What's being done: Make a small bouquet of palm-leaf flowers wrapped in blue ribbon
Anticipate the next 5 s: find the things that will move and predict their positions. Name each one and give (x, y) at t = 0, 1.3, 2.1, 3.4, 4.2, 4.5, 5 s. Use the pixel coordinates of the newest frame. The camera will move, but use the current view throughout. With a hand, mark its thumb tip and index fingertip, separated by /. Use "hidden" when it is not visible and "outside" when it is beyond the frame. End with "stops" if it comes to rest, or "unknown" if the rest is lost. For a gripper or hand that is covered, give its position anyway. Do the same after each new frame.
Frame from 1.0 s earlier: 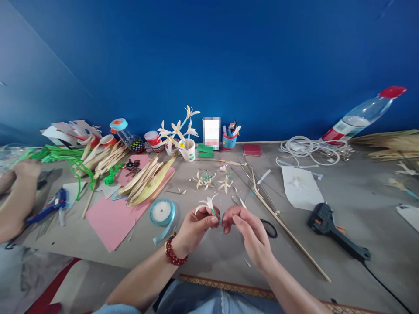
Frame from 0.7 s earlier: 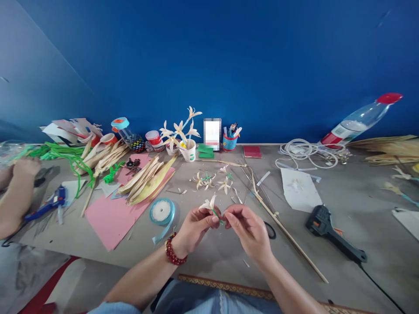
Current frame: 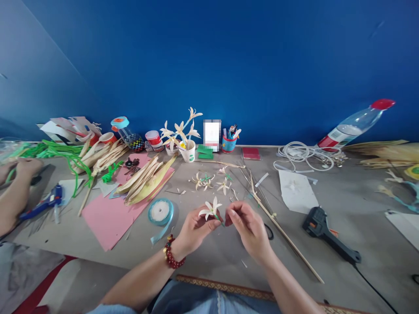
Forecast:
palm-leaf flower with green stem: (212, 210) (224, 198) stops
left hand: (220, 221)/(219, 223) (214, 204)/(210, 208) (212, 211)/(213, 210) (205, 202)/(207, 209) (211, 214)/(220, 212) (201, 207)/(200, 220) (138, 240)/(133, 252)
right hand: (230, 210)/(228, 215) (245, 202)/(243, 211) (222, 217)/(219, 224) (225, 203)/(221, 208) (230, 215)/(218, 211) (219, 218)/(208, 221) (220, 215)/(214, 216)

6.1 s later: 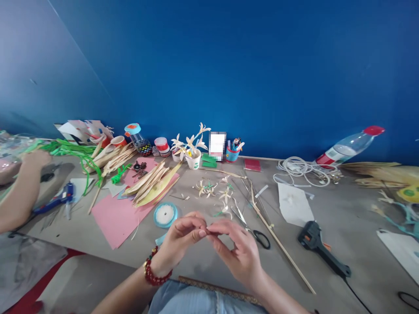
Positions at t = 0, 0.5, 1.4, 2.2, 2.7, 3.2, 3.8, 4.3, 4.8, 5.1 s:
thin metal wire: hidden hidden hidden hidden hidden hidden hidden (305, 145) (267, 195) (235, 237)
left hand: (203, 231)/(206, 234) (213, 233)/(215, 238) (215, 228)/(222, 215) (178, 225)/(175, 239) unknown
right hand: (211, 238)/(207, 233) (225, 240)/(220, 244) (233, 219)/(228, 228) (245, 232)/(248, 246) (264, 211)/(260, 214) (261, 181)/(256, 183) (265, 167)/(265, 172) (323, 127)/(315, 137) unknown

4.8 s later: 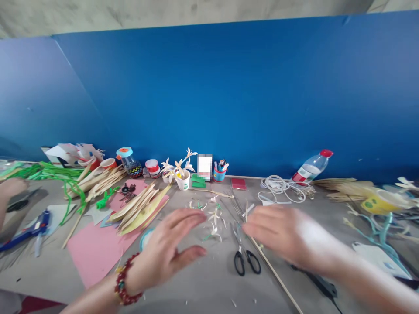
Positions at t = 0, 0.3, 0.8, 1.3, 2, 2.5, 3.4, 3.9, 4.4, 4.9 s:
palm-leaf flower with green stem: (215, 232) (215, 232) (215, 232) (215, 234) (211, 244) (215, 244) (207, 230) stops
palm-leaf flower with green stem: (200, 208) (200, 208) (200, 208) (200, 208) hidden hidden (198, 209) (198, 210) (196, 208) (202, 196)
thin metal wire: (248, 213) (221, 260) (207, 250) hidden hidden hidden hidden hidden hidden hidden
left hand: (197, 246)/(204, 226) (208, 267)/(211, 274) (195, 241)/(196, 246) (209, 241)/(210, 247) (199, 257)/(207, 256) (203, 259)/(206, 263) (182, 223)/(182, 224) (179, 222)/(179, 223) (179, 222)/(178, 223) (182, 224)/(182, 225)

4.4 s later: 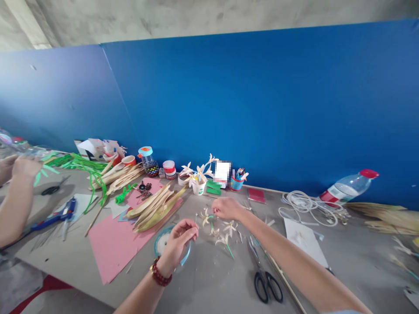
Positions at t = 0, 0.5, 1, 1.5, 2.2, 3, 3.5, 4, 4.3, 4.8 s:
palm-leaf flower with green stem: (211, 215) (223, 205) (240, 224) (243, 226) (239, 224) stops
thin metal wire: hidden hidden (219, 284) (230, 292) (227, 290) (227, 288) (230, 288) (231, 290) (229, 290) (226, 288)
left hand: (196, 229)/(195, 229) (200, 232)/(200, 233) (229, 249)/(231, 253) (235, 254)/(237, 260) (237, 250)/(235, 257) (235, 250)/(236, 258) (238, 249)/(236, 249) (239, 250)/(233, 254) (238, 249)/(235, 253) (237, 245)/(234, 247)
right hand: (217, 212)/(215, 215) (219, 212)/(220, 216) (239, 236)/(241, 240) (241, 239)/(243, 242) (239, 238)/(240, 240) (238, 240)/(239, 239) (240, 238)/(242, 240) stops

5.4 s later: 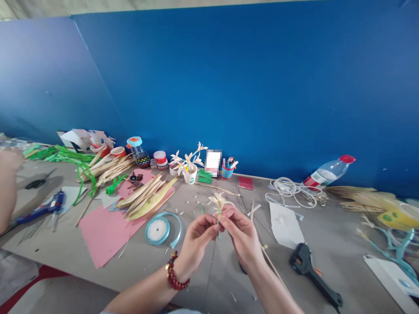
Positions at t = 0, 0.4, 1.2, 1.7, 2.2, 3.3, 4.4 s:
palm-leaf flower with green stem: (219, 204) (220, 204) (220, 204) (219, 206) (220, 203) (209, 197) (154, 205)
thin metal wire: (212, 262) (213, 262) (210, 263) (209, 263) (211, 259) (205, 252) hidden
left hand: (219, 225)/(218, 227) (219, 224)/(218, 228) (219, 226)/(217, 228) (221, 226)/(217, 229) (219, 221)/(217, 224) (208, 213)/(206, 217) (152, 220)/(151, 225)
right hand: (220, 217)/(225, 224) (222, 216)/(225, 224) (221, 217)/(222, 221) (220, 217)/(222, 223) (219, 214)/(222, 224) (221, 215)/(222, 219) (176, 240)/(177, 244)

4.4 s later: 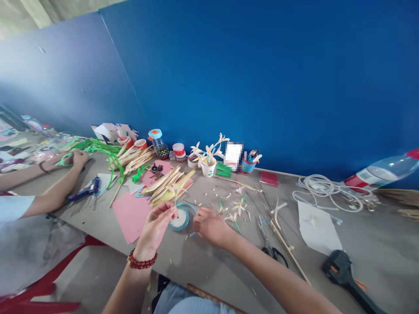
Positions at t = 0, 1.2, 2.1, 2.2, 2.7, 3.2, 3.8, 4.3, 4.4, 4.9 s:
palm-leaf flower with green stem: (175, 194) (244, 209) (243, 207) (247, 209) (243, 204) (252, 213) (250, 205) (254, 207) (255, 206) (259, 209)
thin metal wire: hidden (219, 256) (223, 253) (226, 254) (226, 254) (227, 254) (226, 247) (230, 246) (231, 244) (227, 249)
spool of blue ribbon: (179, 219) (198, 231) (199, 231) (200, 231) (209, 234) (206, 228) (205, 225) (203, 226) (202, 226) (200, 230)
black hot glue gun: (347, 277) (347, 277) (347, 277) (347, 277) (347, 277) (349, 279) (348, 276) (417, 291) (397, 287) (286, 260)
left hand: (174, 208)/(173, 212) (239, 225)/(233, 230) (239, 223)/(236, 228) (241, 223)/(239, 228) (235, 218)/(231, 224) (246, 230)/(240, 235) (243, 219)/(238, 224) (248, 220)/(242, 224) (249, 220)/(244, 224) (251, 223)/(245, 228)
right hand: (195, 229)/(196, 232) (245, 224)/(247, 230) (248, 228)/(250, 238) (248, 227)/(248, 235) (305, 250)/(304, 243) (350, 288)/(351, 278) (347, 286)/(350, 278) (403, 292)/(369, 274) (364, 283)/(354, 278) (276, 263)/(277, 257)

